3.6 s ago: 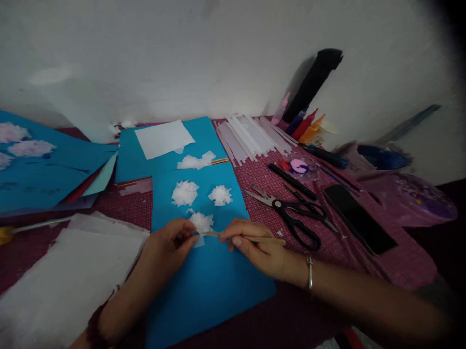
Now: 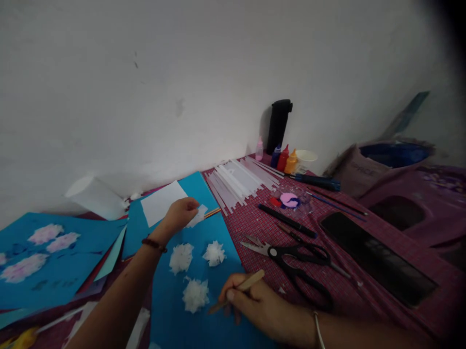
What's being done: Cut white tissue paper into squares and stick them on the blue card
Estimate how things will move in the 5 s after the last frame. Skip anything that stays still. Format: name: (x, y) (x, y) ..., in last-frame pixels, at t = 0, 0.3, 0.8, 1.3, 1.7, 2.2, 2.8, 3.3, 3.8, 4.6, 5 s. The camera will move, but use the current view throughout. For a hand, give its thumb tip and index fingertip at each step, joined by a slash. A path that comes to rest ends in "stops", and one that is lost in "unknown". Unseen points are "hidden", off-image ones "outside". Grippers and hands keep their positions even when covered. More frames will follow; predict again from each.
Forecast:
wooden stick tool: (237, 291) (237, 292) (239, 288) (216, 329) outside outside (215, 304) (228, 307) (227, 294) (228, 292) (233, 293)
small white tissue square: hidden (198, 213) (166, 242) (183, 333) outside outside (142, 332) (169, 313) (168, 310) (191, 328) (200, 311)
small white tissue square: hidden hidden hidden (194, 320) outside outside outside outside outside outside hidden
left hand: (198, 211)/(200, 209) (201, 213)/(201, 213) (164, 239)/(161, 241) (178, 342)/(176, 326) outside/(165, 341) outside/(172, 329) (150, 341)/outside (173, 314)/(167, 313) (170, 310)/(171, 311) (183, 331)/(186, 337) (193, 309)/(193, 318)
right hand: (222, 294)/(225, 305) (223, 298)/(224, 307) (229, 290)/(220, 299) outside/(200, 346) outside outside (202, 318)/(195, 308) (216, 321)/(214, 317) (214, 303)/(209, 305) (215, 302)/(208, 303) (219, 300)/(213, 304)

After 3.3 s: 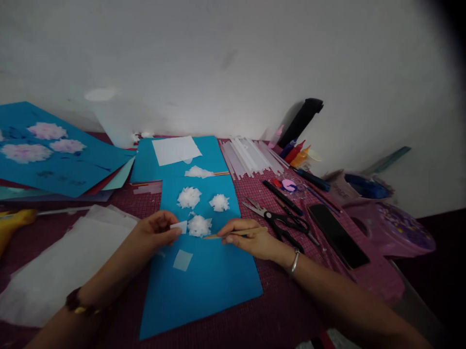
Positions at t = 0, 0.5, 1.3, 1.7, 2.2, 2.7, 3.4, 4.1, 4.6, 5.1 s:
wooden stick tool: (233, 234) (233, 226) (234, 225) (239, 226) (235, 241) (244, 253) (233, 254) (226, 271) (223, 271) (229, 254)
small white tissue square: (179, 228) (177, 227) (196, 243) (202, 237) (201, 236) (200, 246) (203, 234) (201, 233) hidden hidden
left hand: (184, 229)/(176, 228) (180, 226)/(178, 229) (190, 242)/(190, 248) (197, 233)/(194, 240) (197, 231)/(195, 235) (195, 239)/(194, 244) (194, 240)/(195, 230) (188, 252)/(193, 219) (188, 250)/(193, 219) (190, 248)/(194, 215)
right hand: (224, 239)/(218, 239) (221, 229)/(215, 231) (222, 228)/(215, 228) (228, 227)/(221, 229) (225, 243)/(217, 244) (231, 254)/(224, 257) (223, 253)/(214, 251) (217, 263)/(209, 261) (215, 263)/(208, 260) (223, 259)/(214, 254)

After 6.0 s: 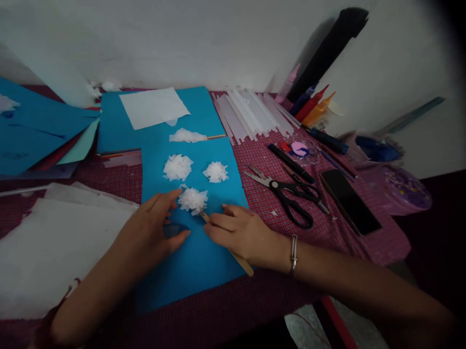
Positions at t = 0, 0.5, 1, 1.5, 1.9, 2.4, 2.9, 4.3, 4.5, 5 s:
wooden stick tool: (226, 242) (237, 229) (218, 239) (237, 234) (221, 232) (229, 237) (230, 223) (229, 229) (227, 233) (221, 251)
small white tissue square: hidden (168, 240) (166, 232) (155, 225) (184, 239) (202, 239) (152, 194) (190, 209) (190, 211) hidden
left hand: (185, 227)/(185, 193) (162, 230)/(166, 219) (165, 232)/(153, 240) (159, 229)/(162, 224) (190, 239)/(184, 239) (207, 244)/(201, 242) (143, 189)/(138, 191) (184, 212)/(195, 198) (181, 204)/(184, 197) (174, 196)/(173, 200)
right hand: (215, 238)/(207, 235) (220, 229)/(213, 235) (214, 241)/(201, 241) (222, 231)/(210, 232) (213, 240)/(201, 237) (211, 242)/(213, 248) (222, 223)/(210, 226) (215, 227)/(203, 227) (214, 230)/(203, 230) (208, 251)/(200, 234)

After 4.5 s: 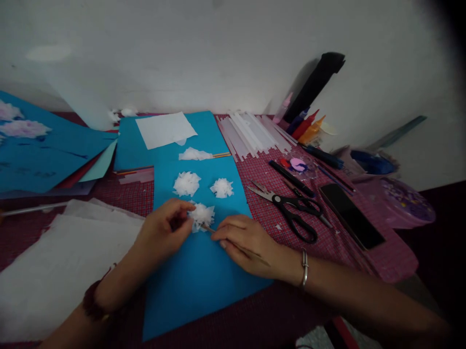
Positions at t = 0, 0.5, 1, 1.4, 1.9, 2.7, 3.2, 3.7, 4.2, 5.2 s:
wooden stick tool: (236, 246) (229, 265) (246, 233) (241, 232) (244, 231) (233, 240) (235, 231) (234, 249) (224, 261) (241, 234)
small white tissue square: hidden hidden hidden hidden (191, 142) (175, 232) (198, 229) (194, 227) (189, 225) hidden
left hand: (190, 218)/(193, 211) (183, 210)/(181, 213) (175, 183)/(172, 188) (199, 156)/(209, 154) (205, 142)/(200, 148) (177, 226)/(175, 232) (192, 225)/(192, 226) (194, 220)/(192, 219) (187, 207)/(185, 211) (187, 163)/(183, 169)
right hand: (223, 244)/(212, 243) (217, 265)/(208, 248) (240, 236)/(228, 240) (239, 232)/(229, 239) (238, 230)/(229, 239) (222, 240)/(208, 230) (225, 231)/(212, 227) (221, 246)/(206, 239) (215, 257)/(203, 245) (228, 234)/(217, 242)

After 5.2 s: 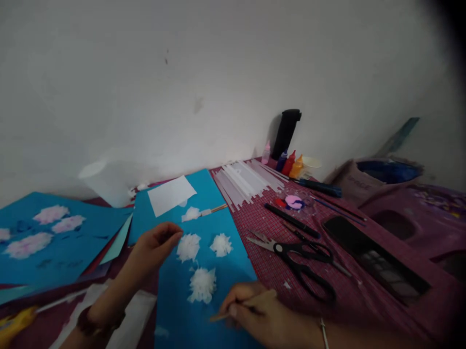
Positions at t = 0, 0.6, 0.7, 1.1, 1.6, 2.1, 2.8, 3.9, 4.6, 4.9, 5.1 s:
wooden stick tool: (243, 305) (247, 292) (248, 289) (251, 280) (249, 302) (233, 330) (233, 299) outside outside (247, 331) (254, 279)
small white tissue square: hidden (209, 212) (210, 212) (200, 241) (222, 311) (175, 289) (200, 303) (199, 300) hidden hidden hidden
left hand: (185, 234)/(183, 239) (208, 212)/(208, 213) (208, 212)/(207, 213) (203, 240)/(195, 242) (226, 307)/(218, 281) (172, 285)/(170, 284) (191, 300)/(193, 306) (187, 282)/(188, 283) (187, 286)/(186, 285) (185, 292)/(184, 294) (169, 253)/(169, 244)
right hand: (228, 310)/(220, 319) (229, 315)/(219, 326) (231, 316)/(219, 325) (239, 283)/(228, 290) (231, 315)/(236, 317) (224, 343)/(205, 325) (218, 303)/(204, 301) (214, 347)/(202, 327) outside/(206, 341) (233, 334)/(219, 331) (245, 280)/(235, 280)

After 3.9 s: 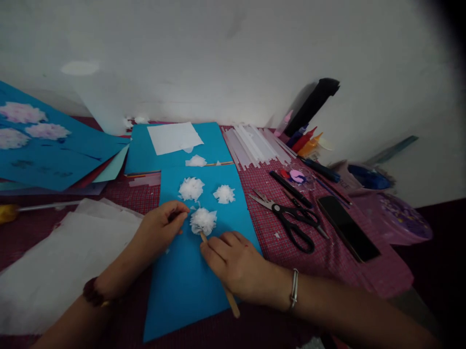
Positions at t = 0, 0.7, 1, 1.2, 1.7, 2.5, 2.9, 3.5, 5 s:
wooden stick tool: (220, 274) (225, 271) (250, 253) (259, 220) (265, 230) (251, 231) (250, 231) (261, 229) (240, 253)
blue card with tissue flowers: (204, 237) (204, 237) (204, 237) (204, 237) (202, 248) (206, 250) stops
small white tissue square: hidden hidden hidden hidden hidden hidden hidden (176, 172) (183, 241)
left hand: (190, 214)/(190, 216) (191, 216)/(189, 217) (190, 221)/(186, 223) (177, 184)/(174, 179) (183, 172)/(179, 171) (194, 163)/(197, 157) (191, 165)/(186, 167) (180, 179)/(169, 187) (181, 244)/(178, 245)
right hand: (211, 263)/(201, 249) (214, 271)/(205, 258) (238, 253)/(223, 251) (252, 219)/(240, 219) (252, 225)/(239, 227) (243, 232)/(231, 236) (242, 231)/(230, 236) (249, 229)/(236, 234) (225, 258)/(211, 258)

